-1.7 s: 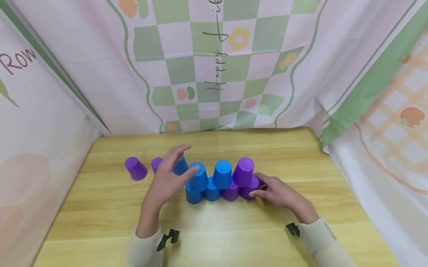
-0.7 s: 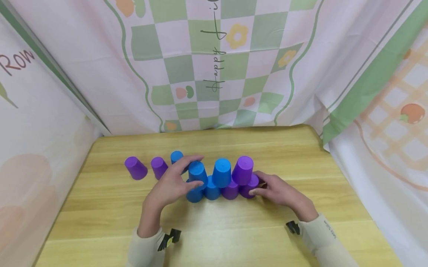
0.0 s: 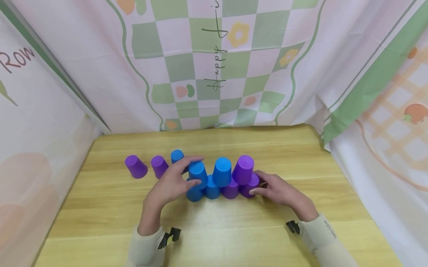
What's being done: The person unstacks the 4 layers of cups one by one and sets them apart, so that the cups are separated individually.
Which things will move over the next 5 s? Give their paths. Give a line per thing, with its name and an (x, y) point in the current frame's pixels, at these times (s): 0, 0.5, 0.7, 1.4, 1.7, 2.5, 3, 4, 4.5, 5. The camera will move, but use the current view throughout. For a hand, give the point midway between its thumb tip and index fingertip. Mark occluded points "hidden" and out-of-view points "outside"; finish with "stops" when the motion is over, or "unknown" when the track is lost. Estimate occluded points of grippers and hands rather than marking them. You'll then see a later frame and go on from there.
blue plastic cup: (197, 174) (196, 174) (192, 173) (174, 173) (161, 171) (147, 174) (140, 176) (128, 178) stops
left hand: (211, 169) (208, 170) (204, 170) (186, 168) (173, 167) (157, 169) (150, 171) (138, 173) stops

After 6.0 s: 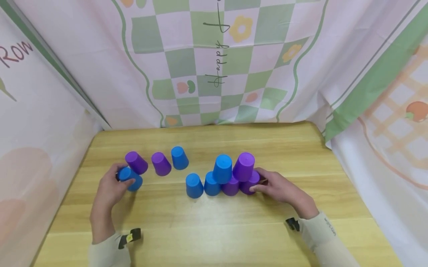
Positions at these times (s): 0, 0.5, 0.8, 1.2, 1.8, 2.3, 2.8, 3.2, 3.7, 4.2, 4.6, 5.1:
left hand: (139, 173) (137, 171) (135, 169) (134, 163) (154, 159) (167, 159) (180, 159) (190, 159) (207, 158) (222, 159) (231, 162) (236, 165)

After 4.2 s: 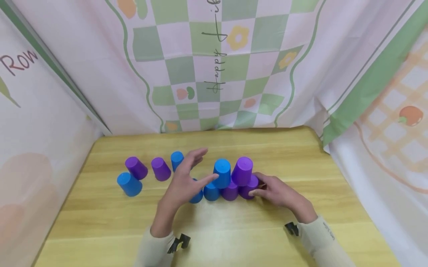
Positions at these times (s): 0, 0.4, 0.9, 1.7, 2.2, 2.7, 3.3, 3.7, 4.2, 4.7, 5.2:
blue plastic cup: (222, 173) (222, 173) (222, 173) (219, 172) (207, 169) (179, 166) (159, 168) (153, 172) (149, 174) (148, 177) (147, 180)
left hand: (220, 163) (229, 166) (234, 169) (230, 168) (217, 164) (187, 160) (166, 162) (161, 166) (157, 168) (156, 171) (156, 174)

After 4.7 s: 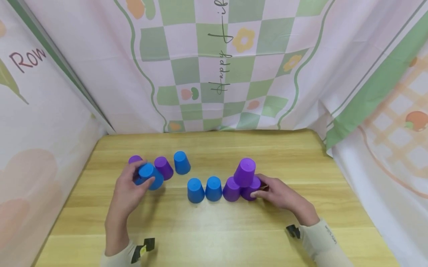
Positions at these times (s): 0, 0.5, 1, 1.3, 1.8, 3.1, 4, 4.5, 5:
left hand: (159, 171) (159, 174) (159, 175) (159, 176) (159, 177) (160, 173) (183, 166) (200, 166) (222, 165)

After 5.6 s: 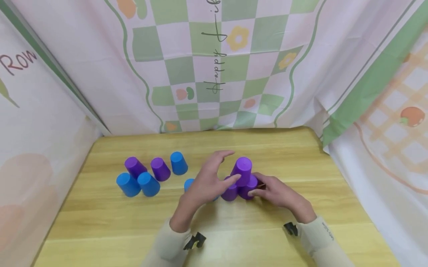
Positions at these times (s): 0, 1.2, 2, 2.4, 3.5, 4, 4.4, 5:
purple plastic cup: (241, 171) (242, 171) (226, 165) (211, 162) (184, 162) (173, 164) (169, 166) (170, 171)
left hand: (247, 164) (256, 166) (237, 159) (220, 156) (193, 156) (184, 158) (180, 160) (180, 164)

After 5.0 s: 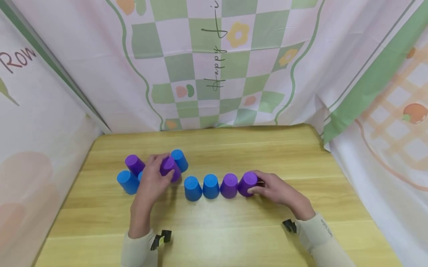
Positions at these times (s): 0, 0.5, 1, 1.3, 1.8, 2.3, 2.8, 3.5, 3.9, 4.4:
left hand: (180, 162) (181, 166) (181, 169) (182, 170) (181, 170) (181, 170) (182, 165) (191, 167) (200, 176) (203, 183)

